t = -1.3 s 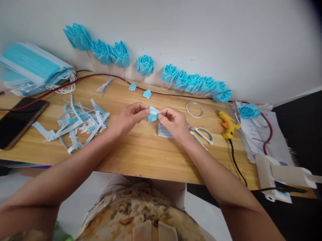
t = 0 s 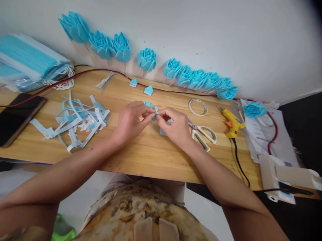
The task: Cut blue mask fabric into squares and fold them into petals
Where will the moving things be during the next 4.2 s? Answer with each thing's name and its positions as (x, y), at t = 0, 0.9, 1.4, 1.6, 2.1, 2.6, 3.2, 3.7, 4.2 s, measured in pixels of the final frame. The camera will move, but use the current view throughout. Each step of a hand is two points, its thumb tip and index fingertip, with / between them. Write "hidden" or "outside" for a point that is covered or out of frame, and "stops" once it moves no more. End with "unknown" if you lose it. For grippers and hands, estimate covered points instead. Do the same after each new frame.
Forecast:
small blue pleated mask fabric piece: (155, 114) (154, 115) (154, 116) (154, 115) (155, 112) (151, 114) (149, 126) (152, 107) (170, 100)
left hand: (152, 113)/(154, 115) (152, 114)/(152, 118) (152, 114)/(151, 118) (151, 113)/(151, 117) (83, 90)/(79, 96) (83, 100)/(81, 97) (149, 120)/(148, 121) (149, 104)/(146, 106) (148, 94)/(147, 102)
right hand: (159, 117)/(157, 119) (158, 118)/(155, 120) (158, 118)/(155, 120) (158, 117)/(156, 120) (159, 113)/(159, 116) (156, 116)/(156, 118) (153, 124)/(154, 127) (161, 111)/(157, 116) (177, 100)/(174, 103)

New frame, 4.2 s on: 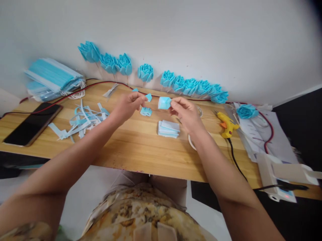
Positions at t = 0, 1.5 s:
small blue pleated mask fabric piece: (165, 103) (151, 120)
left hand: (146, 100)/(146, 107) (149, 111)/(145, 110)
right hand: (170, 103)/(169, 106) (159, 120)/(159, 115)

